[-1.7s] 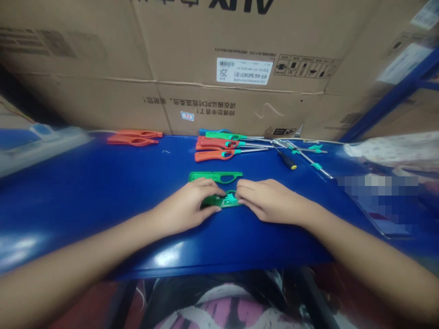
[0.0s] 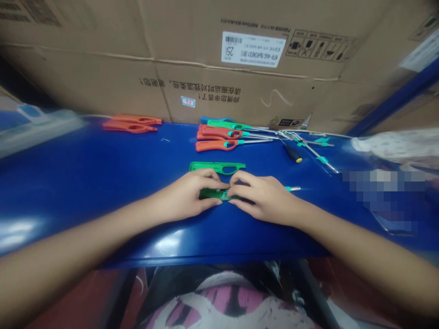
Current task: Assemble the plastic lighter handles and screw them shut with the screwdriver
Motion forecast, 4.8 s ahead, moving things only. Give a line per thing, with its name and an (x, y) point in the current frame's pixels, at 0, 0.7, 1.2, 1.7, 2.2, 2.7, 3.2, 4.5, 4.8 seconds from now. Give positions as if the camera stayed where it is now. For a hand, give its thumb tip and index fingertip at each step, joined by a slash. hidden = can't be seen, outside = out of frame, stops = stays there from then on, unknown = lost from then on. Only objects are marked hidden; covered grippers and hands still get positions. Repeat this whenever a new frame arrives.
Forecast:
green lighter handle base half: (217, 194) (217, 192) (219, 192) (221, 189) (219, 189) (224, 190) stops
clear gas cartridge with metal valve: hidden hidden hidden hidden hidden hidden (298, 127) (255, 143) (226, 182)
left hand: (222, 200)/(233, 192) (219, 197)/(233, 186) (223, 195)/(235, 185) (223, 200)/(232, 181) (223, 201)/(228, 182) (221, 195)/(225, 189) (221, 191)/(221, 191) (225, 180)/(228, 154) (227, 192)/(235, 178)
right hand: (233, 200)/(229, 197) (241, 194)/(242, 193) (238, 193)/(240, 196) (241, 190)/(244, 190) (241, 189)/(241, 191) (270, 151)/(267, 154) (300, 126)/(294, 126) (245, 149)/(247, 149) (228, 190)/(228, 178)

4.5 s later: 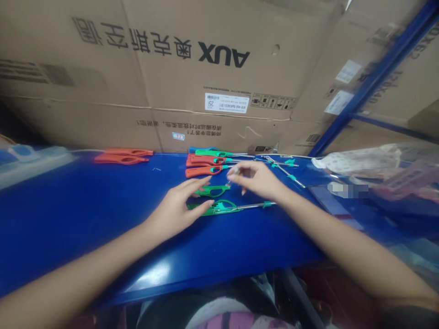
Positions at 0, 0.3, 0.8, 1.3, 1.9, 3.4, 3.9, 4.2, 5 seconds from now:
clear gas cartridge with metal valve: (235, 170) (214, 204) (201, 187) (206, 201) (207, 204) stops
left hand: (213, 202)/(215, 180) (216, 212)/(222, 199) (205, 189)/(200, 202) (215, 204)/(212, 206) (215, 203)/(215, 209) (216, 211)/(219, 208) (217, 213)/(221, 209) (217, 212)/(221, 209) (215, 210)/(218, 202)
right hand: (228, 176)/(230, 175) (216, 210)/(216, 200) (218, 217)/(216, 213) (225, 213)/(227, 210) (219, 208)/(223, 210) (217, 212)/(222, 210) (217, 213)/(221, 212) (217, 211)/(221, 211) (216, 207)/(224, 207)

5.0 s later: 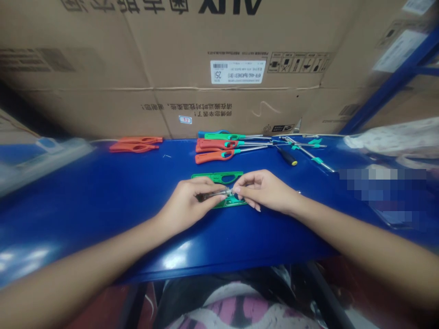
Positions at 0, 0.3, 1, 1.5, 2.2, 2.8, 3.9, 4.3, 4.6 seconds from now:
clear gas cartridge with metal valve: (217, 194) (216, 195) (216, 190) (217, 192) (209, 202) stops
left hand: (225, 197)/(229, 189) (227, 197)/(230, 190) (224, 195)/(227, 187) (225, 195)/(228, 188) (210, 206)/(213, 203) (211, 206)/(214, 204) (206, 204)/(212, 203) (207, 204)/(212, 201) (214, 202)/(221, 202)
right hand: (227, 195)/(236, 195) (227, 195)/(236, 196) (229, 187)/(232, 192) (228, 192)/(233, 195) (235, 206)/(229, 196) (235, 211)/(222, 199) (237, 202)/(238, 203) stops

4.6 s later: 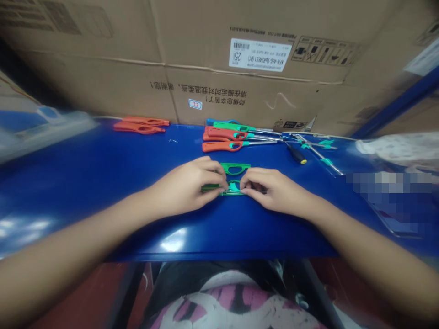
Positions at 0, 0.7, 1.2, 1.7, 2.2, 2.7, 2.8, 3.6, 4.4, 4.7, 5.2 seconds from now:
green lighter handle base half: (224, 190) (225, 190) (226, 190) (226, 190) (223, 191) (224, 191) (224, 191) (229, 188) stops
green lighter handle cover half: (226, 168) (226, 168) (226, 168) (226, 168) (226, 168) (226, 168) (226, 168) (225, 168) (233, 169) (231, 181) (231, 186)
left hand: (222, 190)/(228, 191) (224, 194)/(233, 196) (224, 196)/(233, 198) (222, 192)/(227, 192) (214, 194)/(215, 193) (217, 196)/(215, 191) (218, 195)/(215, 189) (221, 185)/(217, 179) (223, 179)/(224, 164) (220, 190)/(219, 179) (216, 193)/(219, 185)
right hand: (244, 190)/(243, 192) (242, 191)/(240, 193) (242, 191)/(241, 193) (243, 191)/(240, 192) (238, 212)/(221, 192) (242, 196)/(230, 183) (249, 190)/(239, 183) (253, 174)/(243, 170) (254, 171)/(249, 164) (248, 191)/(243, 176) (247, 194)/(240, 182)

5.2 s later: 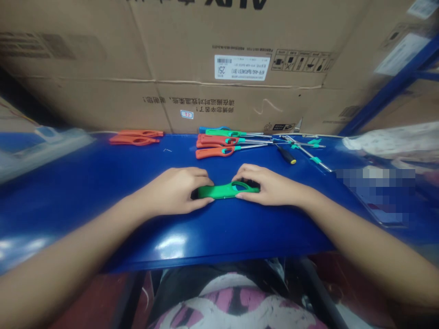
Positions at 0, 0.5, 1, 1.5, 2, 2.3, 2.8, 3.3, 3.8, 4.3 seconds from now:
green lighter handle base half: (224, 195) (223, 195) (223, 193) (222, 190) (223, 181) (222, 178) (221, 186) (223, 180) (222, 184) (208, 168)
green lighter handle cover half: (223, 190) (223, 191) (223, 190) (222, 187) (223, 178) (222, 176) (221, 184) (223, 178) (222, 181) (208, 166)
metal lighter tube with teal collar: hidden hidden (275, 185) (273, 179) (273, 173) hidden hidden hidden hidden (253, 158)
left hand: (209, 198)/(212, 190) (210, 199)/(213, 192) (210, 199)/(209, 195) (216, 193)/(209, 195) (214, 184)/(212, 183) (218, 187)/(222, 171) (220, 195)/(220, 184) (215, 188)/(219, 177) (217, 190)/(222, 183) (208, 175)/(211, 168)
right hand: (239, 197)/(232, 186) (238, 198)/(233, 187) (234, 197)/(232, 188) (235, 190)/(236, 189) (243, 176)/(237, 175) (244, 172)/(237, 174) (237, 189)/(230, 183) (240, 184)/(236, 179) (239, 186)/(235, 178) (261, 160)/(259, 160)

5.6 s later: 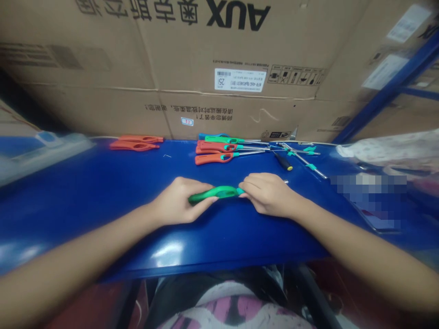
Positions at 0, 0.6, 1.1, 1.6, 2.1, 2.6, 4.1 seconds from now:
green lighter handle base half: (215, 194) (222, 189) (224, 187) (225, 187) (226, 193) (223, 195) (232, 192)
green lighter handle cover half: (215, 191) (222, 187) (224, 185) (225, 185) (226, 191) (223, 193) (232, 190)
metal lighter tube with teal collar: (264, 186) (267, 177) (273, 180) (272, 181) (269, 180) hidden (271, 182)
black and yellow screwdriver: (282, 161) (282, 161) (276, 156) (295, 143) (189, 150) (168, 141) (257, 155)
left hand: (216, 200)/(218, 197) (217, 194)/(220, 181) (212, 194)/(216, 184) (212, 194)/(215, 184) (217, 202)/(222, 191) (216, 203)/(220, 193) (208, 171)/(216, 173)
right hand: (240, 193)/(242, 192) (247, 183)/(250, 182) (265, 160)/(267, 157) (286, 147)/(288, 146) (190, 155)/(188, 151) (169, 148)/(170, 144) (267, 146)/(259, 149)

